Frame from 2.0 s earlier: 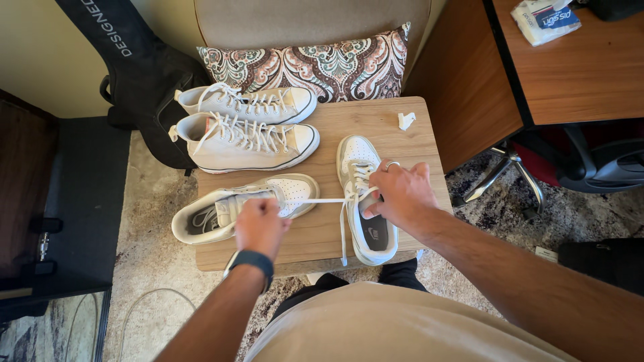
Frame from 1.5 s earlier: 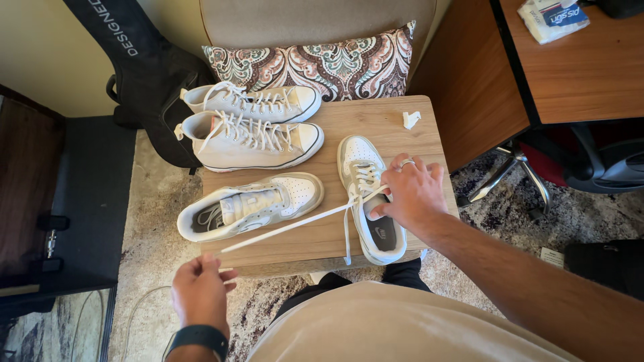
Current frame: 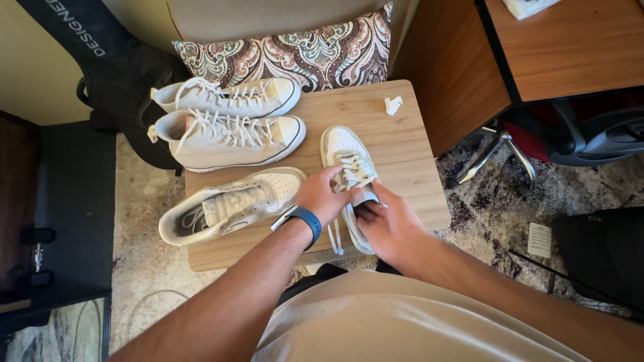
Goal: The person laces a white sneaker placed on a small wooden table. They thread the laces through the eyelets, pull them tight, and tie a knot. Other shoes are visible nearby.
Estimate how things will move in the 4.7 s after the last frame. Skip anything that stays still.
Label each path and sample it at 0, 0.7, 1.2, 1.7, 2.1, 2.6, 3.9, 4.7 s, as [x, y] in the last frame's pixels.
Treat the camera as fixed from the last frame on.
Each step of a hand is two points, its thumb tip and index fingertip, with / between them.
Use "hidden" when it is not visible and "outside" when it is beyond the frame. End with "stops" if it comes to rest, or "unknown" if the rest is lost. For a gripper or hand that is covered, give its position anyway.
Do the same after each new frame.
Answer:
white low-top sneaker: [351, 186] [359, 181] [331, 162] [324, 130] [324, 126] [317, 85] [364, 31] [357, 75]
white shoelace: [353, 171] [357, 169] [340, 172] [346, 135] [343, 129] [346, 102] [380, 37] [373, 92]
left hand: [363, 194]/[341, 168] [359, 180]/[337, 179] [279, 115]/[276, 127] [262, 56]/[245, 94] [259, 25]/[238, 61] outside [436, 131]/[379, 57] [363, 144]/[329, 121]
right hand: [378, 182]/[360, 195] [373, 189]/[368, 186] [390, 170]/[363, 164] [383, 156]/[359, 140] [436, 89]/[342, 98] [391, 157]/[341, 83] [510, 33]/[367, 38] [468, 65]/[377, 61]

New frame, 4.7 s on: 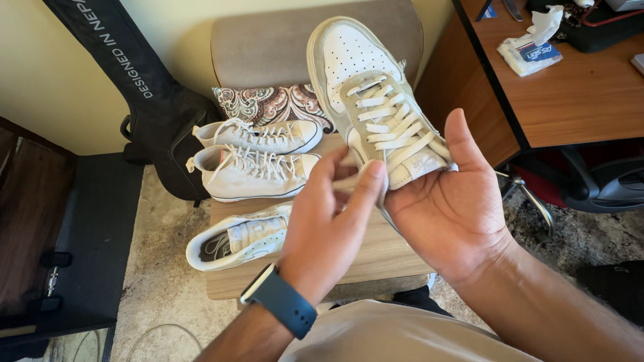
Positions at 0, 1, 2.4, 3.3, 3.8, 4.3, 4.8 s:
white low-top sneaker: [377, 116] [397, 224] [395, 226] [395, 225] [394, 223] [390, 219] [379, 220]
white shoelace: [390, 129] [387, 218] [397, 210] [404, 213] [405, 212] [392, 204] [381, 202]
left hand: [383, 167]/[352, 150] [334, 166]/[333, 192] [407, 225]/[403, 227] [413, 222]/[403, 220] [413, 223]/[407, 225] [404, 219]/[401, 225] [394, 221]/[388, 229]
right hand: [465, 112]/[394, 106] [429, 216]/[401, 212] [420, 224]/[419, 222] [420, 224]/[419, 220] [421, 227]/[417, 221] [413, 213]/[409, 219] [404, 216]/[401, 220]

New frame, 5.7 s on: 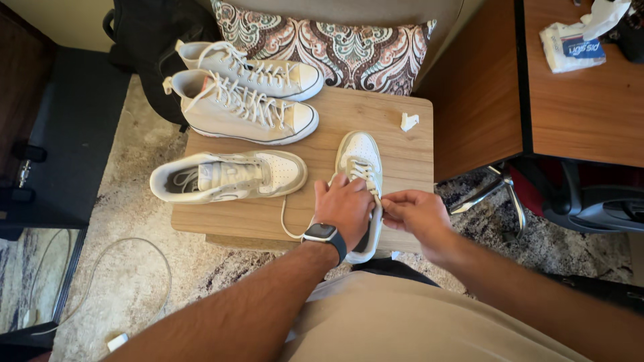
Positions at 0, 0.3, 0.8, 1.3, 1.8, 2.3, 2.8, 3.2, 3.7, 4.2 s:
white shoelace: [366, 176] [364, 181] [369, 185] [367, 186] [361, 187] [365, 188] [368, 187] [370, 190] [368, 185] [371, 175]
left hand: [370, 205]/[369, 208] [366, 208]/[366, 208] [367, 206]/[368, 205] [373, 206]/[368, 204] [389, 130]/[354, 165] [379, 154]/[367, 170] [361, 177]/[369, 166] [362, 180]/[370, 170] [364, 211]/[358, 203] [369, 203]/[368, 198]
right hand: [386, 201]/[383, 203] [380, 203]/[378, 203] [395, 194]/[388, 199] [400, 196]/[392, 199] [401, 196]/[391, 202] [408, 198]/[400, 202] [415, 196]/[403, 201] [414, 201]/[403, 204] [403, 201]/[395, 208] [373, 227]/[360, 212]

